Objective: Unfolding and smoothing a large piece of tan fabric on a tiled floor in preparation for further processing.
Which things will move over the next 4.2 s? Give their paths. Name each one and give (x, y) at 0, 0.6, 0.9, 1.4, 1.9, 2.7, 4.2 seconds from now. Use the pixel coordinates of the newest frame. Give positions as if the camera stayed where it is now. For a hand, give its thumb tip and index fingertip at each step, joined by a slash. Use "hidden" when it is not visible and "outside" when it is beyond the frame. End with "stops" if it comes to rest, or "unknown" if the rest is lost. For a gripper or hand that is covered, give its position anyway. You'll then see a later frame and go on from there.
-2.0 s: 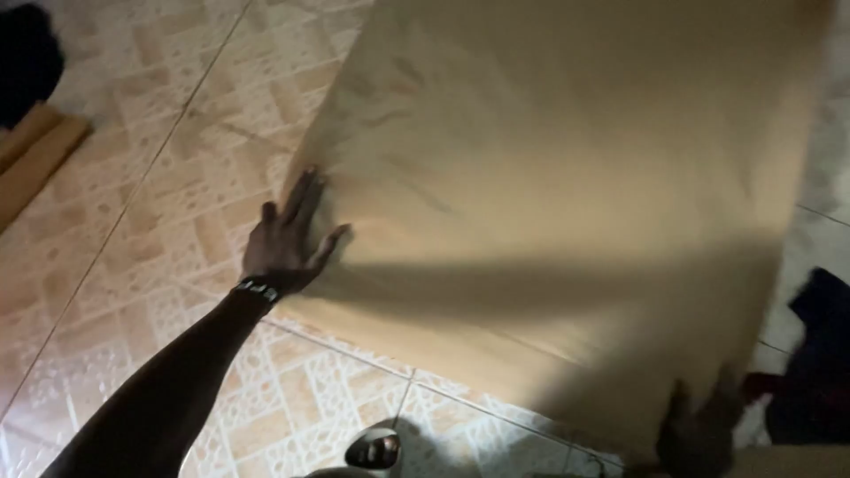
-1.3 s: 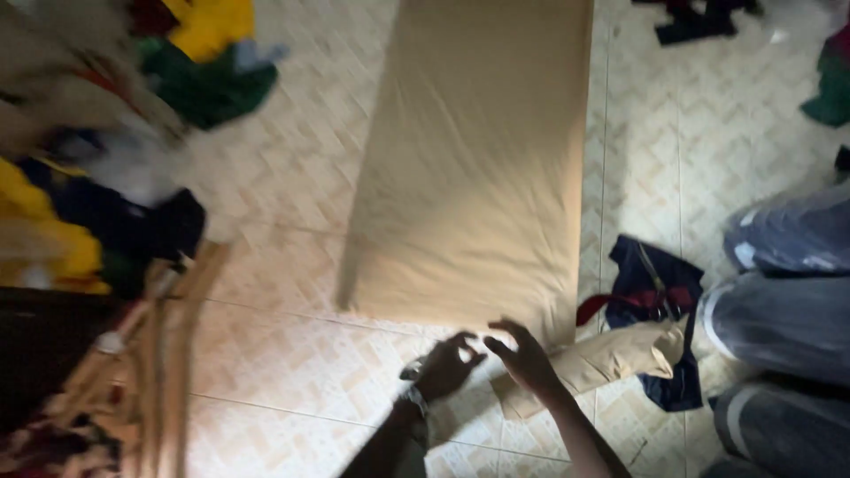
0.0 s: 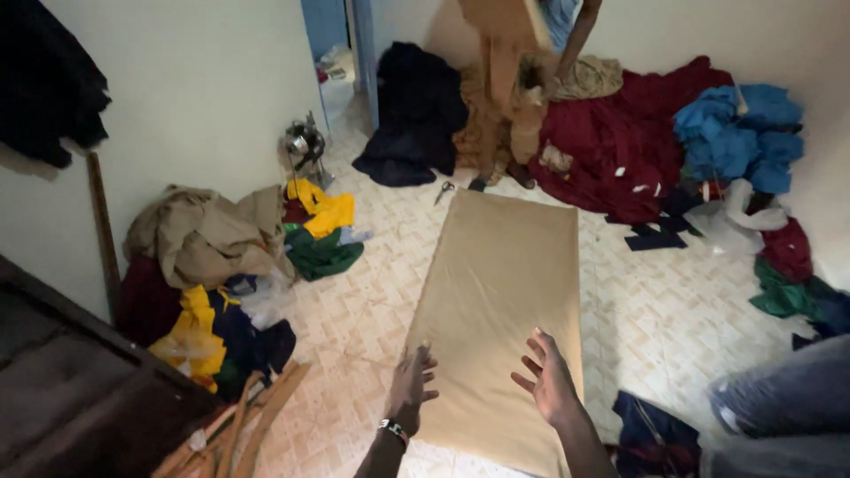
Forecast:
large tan fabric sheet: (507, 46) (507, 46) (507, 46) (482, 246) (539, 294) (746, 370) (726, 409)
left hand: (424, 346)/(436, 356) (415, 331)/(432, 347) (406, 339)/(423, 352) (407, 331)/(411, 323) (475, 440)/(439, 409) (578, 453)/(577, 439) (618, 417)/(617, 449)
right hand: (539, 332)/(535, 331) (541, 324)/(535, 326) (556, 339)/(547, 341) (506, 269)/(475, 273) (525, 415)/(526, 417) (582, 391)/(580, 390) (658, 402)/(628, 401)

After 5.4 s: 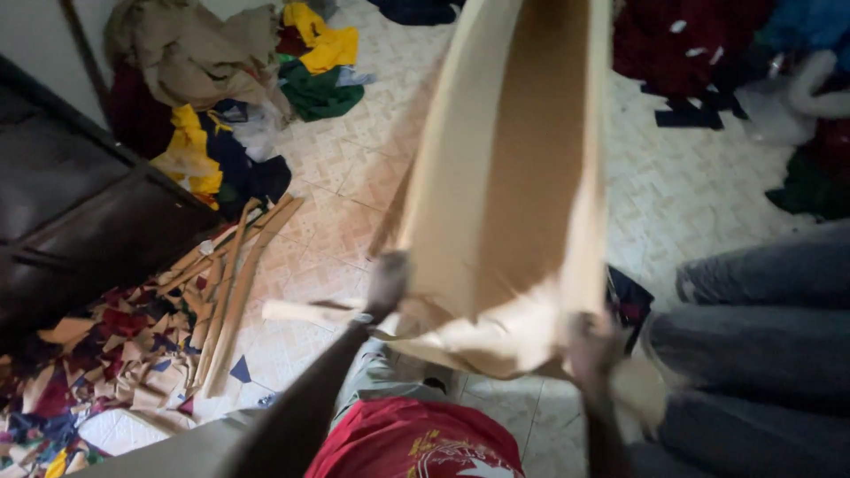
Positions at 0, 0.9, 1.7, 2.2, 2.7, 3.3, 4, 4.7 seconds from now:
large tan fabric sheet: (505, 179) (452, 217) (384, 185) (386, 203) (399, 179) (415, 209) (424, 210) (421, 201)
left hand: (402, 263)/(403, 270) (323, 282)/(322, 279) (375, 250)/(375, 265) (258, 216)/(268, 211) (384, 293)/(377, 307) (416, 317)/(420, 321) (409, 321)/(415, 323) (406, 315)/(408, 326)
right hand: (584, 316)/(592, 314) (560, 347)/(575, 367) (383, 343)/(377, 341) (497, 327)/(496, 327) (391, 309)/(390, 298) (409, 331)/(413, 326) (398, 341)/(400, 336) (403, 342)/(401, 339)

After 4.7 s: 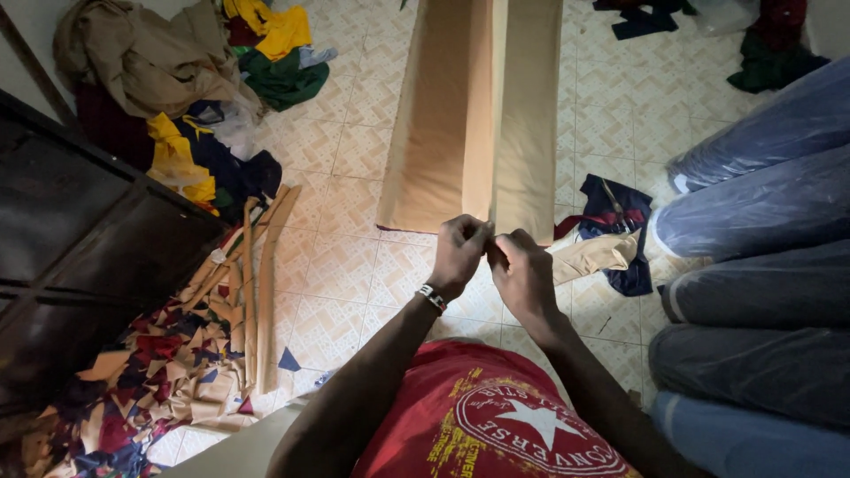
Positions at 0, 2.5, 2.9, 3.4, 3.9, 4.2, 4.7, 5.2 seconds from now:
large tan fabric sheet: (483, 113) (466, 42) (470, 73) (485, 163) (473, 188) (474, 190) stops
left hand: (492, 224)/(495, 235) outside (274, 141)/(274, 156) (359, 201)/(360, 212) (374, 212)/(370, 221) (378, 213)/(375, 224) (380, 219)/(376, 230) (377, 222)/(377, 230)
right hand: (493, 250)/(491, 248) (597, 174)/(601, 190) (646, 148)/(646, 163) (589, 204)/(592, 210) (561, 221)/(565, 226) (555, 223)/(559, 228) (555, 231)/(558, 235) (553, 233)/(557, 237)

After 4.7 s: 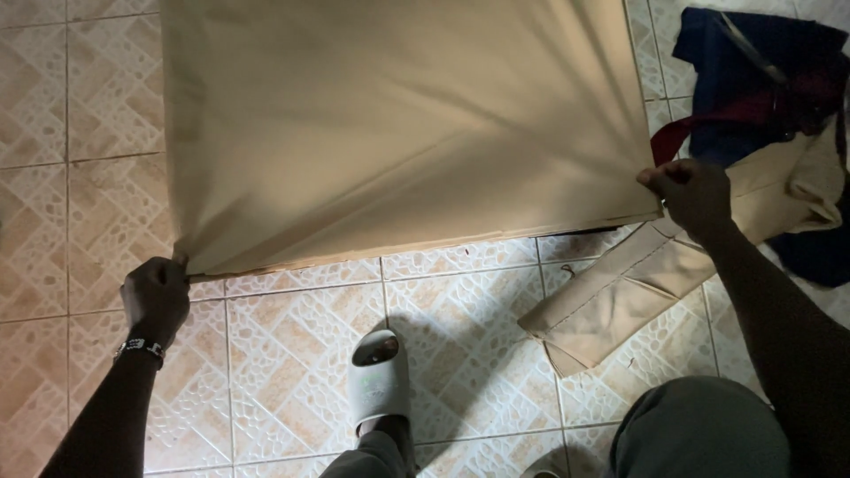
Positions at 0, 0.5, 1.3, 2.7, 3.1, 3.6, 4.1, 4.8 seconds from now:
left hand: (179, 253)/(181, 283) (176, 262)/(183, 281) (178, 254)/(183, 275) (287, 176)/(237, 145) (289, 176)/(239, 145) (286, 175)/(239, 144) (230, 200)/(210, 170) (535, 234)/(538, 194)
right hand: (639, 172)/(649, 180) (635, 179)/(648, 187) (633, 178)/(647, 186) (563, 160)/(583, 128) (568, 156)/(603, 113) stops

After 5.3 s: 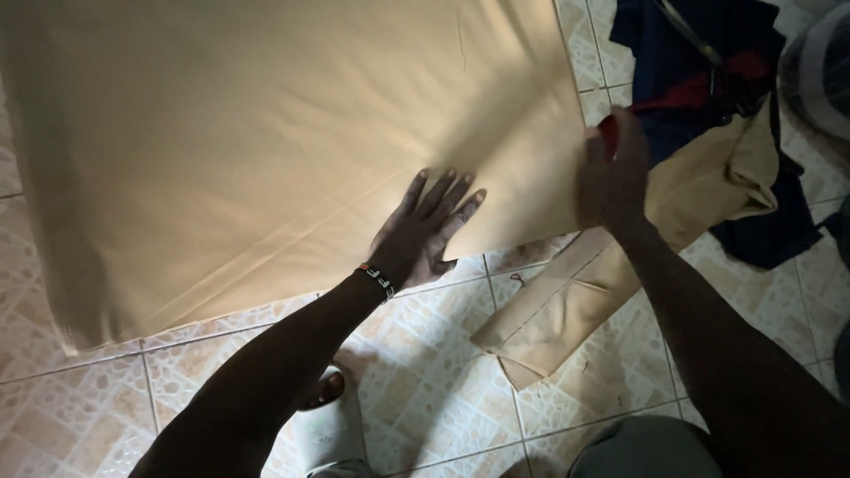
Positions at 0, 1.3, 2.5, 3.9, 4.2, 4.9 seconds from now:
large tan fabric sheet: (303, 146) (314, 140) (316, 166) (283, 66) (311, 64) (269, 42)
left hand: (452, 264)/(485, 196) (449, 261)/(483, 190) (455, 271)/(480, 197) (85, 238)/(86, 272) (94, 235)/(86, 264) (109, 124)/(41, 90)
right hand: (590, 136)/(612, 111) (596, 229)/(600, 215) (504, 170)/(515, 129) (491, 169)/(500, 122) (501, 170)/(514, 123) (489, 5)/outside

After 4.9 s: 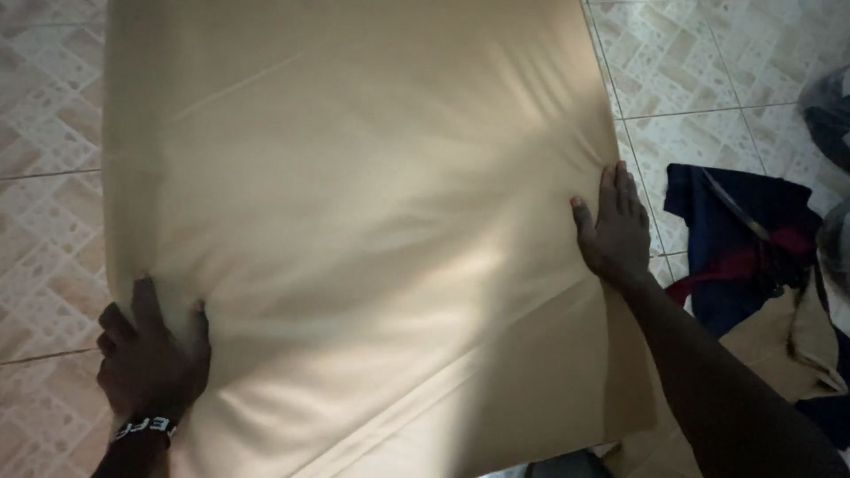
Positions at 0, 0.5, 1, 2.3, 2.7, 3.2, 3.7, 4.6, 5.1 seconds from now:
large tan fabric sheet: (372, 232) (413, 228) (401, 288) (404, 288) (399, 303) (397, 299) (401, 308) (399, 255) (407, 243)
left hand: (201, 309)/(140, 279) (203, 310)/(137, 279) (199, 320)/(132, 288) (190, 396)/(153, 348) (282, 374)/(239, 325) (351, 377)/(319, 330) (348, 379)/(315, 329) (266, 425)/(205, 385) (269, 431)/(211, 382)
right hand: (578, 202)/(610, 168) (577, 211)/(610, 174) (578, 215)/(612, 181) (593, 322)/(622, 282) (594, 329)/(624, 286) (593, 327)/(623, 282) (591, 333)/(620, 287) (605, 349)/(619, 302) (606, 355)/(621, 311)

